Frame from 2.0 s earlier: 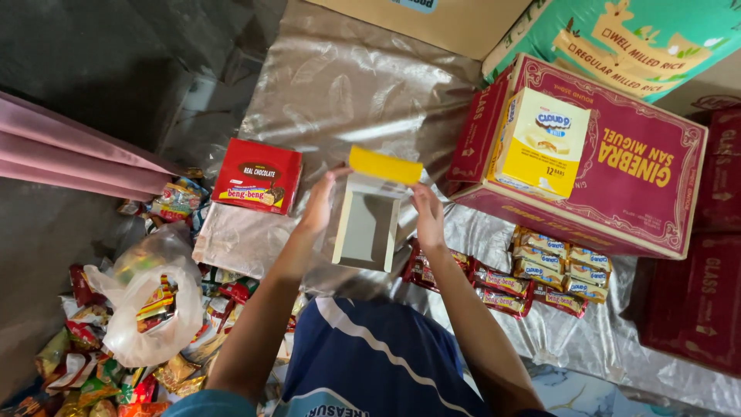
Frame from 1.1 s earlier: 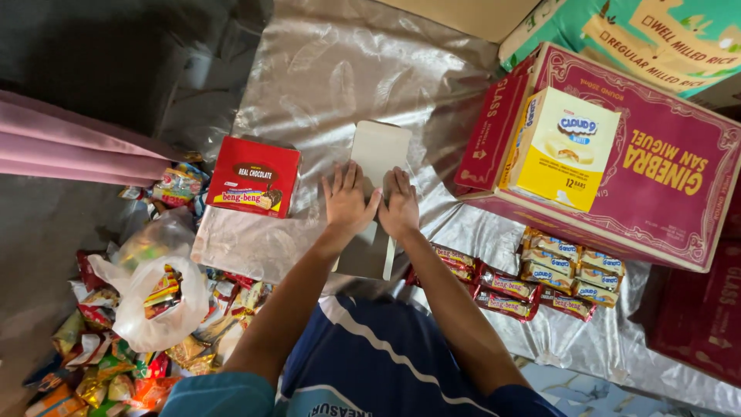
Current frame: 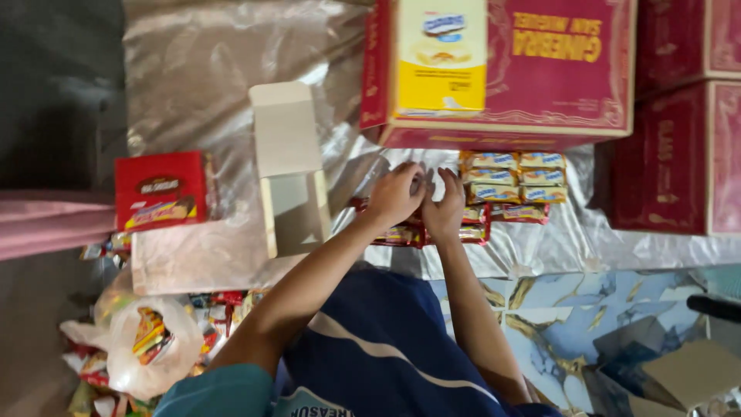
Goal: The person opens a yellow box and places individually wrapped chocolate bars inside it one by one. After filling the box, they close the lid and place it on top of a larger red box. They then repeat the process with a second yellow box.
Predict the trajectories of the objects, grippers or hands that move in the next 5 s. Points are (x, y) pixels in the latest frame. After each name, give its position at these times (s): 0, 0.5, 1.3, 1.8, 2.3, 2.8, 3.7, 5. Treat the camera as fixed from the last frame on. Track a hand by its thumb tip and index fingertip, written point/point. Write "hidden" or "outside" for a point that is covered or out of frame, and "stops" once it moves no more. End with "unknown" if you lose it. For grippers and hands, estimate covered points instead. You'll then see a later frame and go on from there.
Cloud 9 white chocolate bar: (493, 193) (486, 182) (483, 178) (464, 182) (413, 178) (322, 189) (293, 196) (287, 192)
Cloud 9 white chocolate bar: hidden hidden hidden (468, 189) (424, 184) (325, 202) (294, 206) (293, 211)
left hand: (426, 184)/(420, 176) (487, 193)/(481, 157) (481, 178)/(469, 167) (463, 188)/(455, 175) (430, 195)/(422, 176) (328, 202)/(321, 192) (280, 219)/(262, 191) (282, 219)/(282, 203)
right hand: (429, 184)/(440, 168) (504, 186)/(526, 172) (494, 178)/(519, 169) (486, 177)/(504, 169) (422, 176)/(433, 140) (333, 208)/(331, 191) (295, 199)/(301, 188) (301, 217)/(292, 199)

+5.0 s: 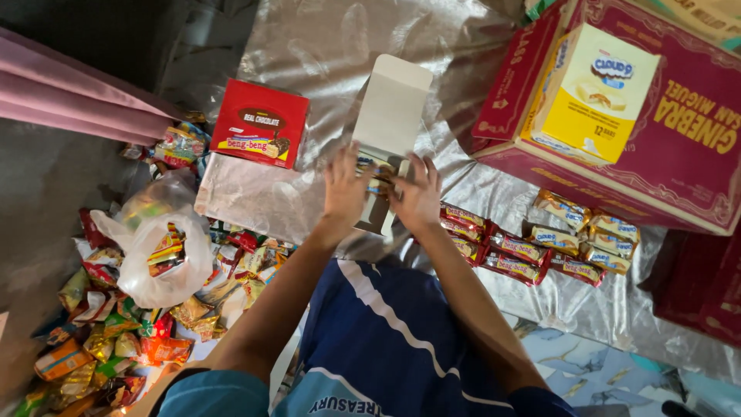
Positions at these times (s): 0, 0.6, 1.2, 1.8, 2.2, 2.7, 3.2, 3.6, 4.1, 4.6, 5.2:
Cloud 9 white chocolate bar: (377, 166) (371, 164) (373, 163) (373, 160) (375, 159) (389, 155) stops
Cloud 9 white chocolate bar: (555, 240) (555, 240) (555, 240) (555, 240) (555, 240) (555, 240) (556, 237) (535, 238) (528, 230) (522, 220) (510, 215)
Cloud 9 white chocolate bar: hidden hidden hidden hidden hidden hidden hidden (569, 246) (564, 236) (553, 224) (539, 208)
left hand: (366, 189)/(373, 175) (367, 196)/(347, 140) (369, 191)/(360, 148) (364, 184)/(367, 159) (364, 185)/(367, 159) (443, 193)/(456, 171) (550, 247)/(559, 230) (547, 241)/(546, 225) (550, 234)/(549, 214) (533, 232)/(540, 213) (530, 228)/(530, 208)
right hand: (391, 195)/(390, 175) (374, 195)/(391, 154) (383, 189)/(382, 167) (383, 185)/(379, 168) (386, 185)/(384, 169) (453, 198)/(460, 188) (570, 242)/(587, 234) (578, 244)/(590, 249) (566, 236)/(584, 240) (557, 223)/(567, 220) (532, 225)/(542, 221)

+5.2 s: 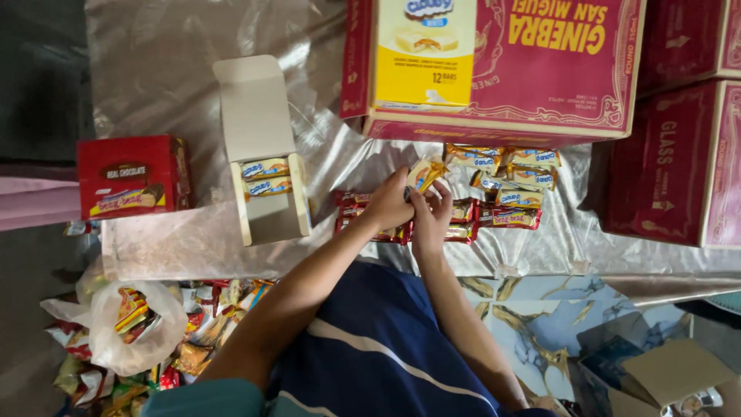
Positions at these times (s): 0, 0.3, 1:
Cloud 9 white chocolate bar: (424, 178) (409, 183) (383, 192)
Cloud 9 white chocolate bar: (420, 171) (396, 168) (335, 187)
left hand: (415, 195)/(411, 174) (382, 201)/(386, 173) (332, 190)/(337, 177)
right hand: (418, 191)/(433, 182) (394, 190)/(405, 177) (370, 189)/(373, 186)

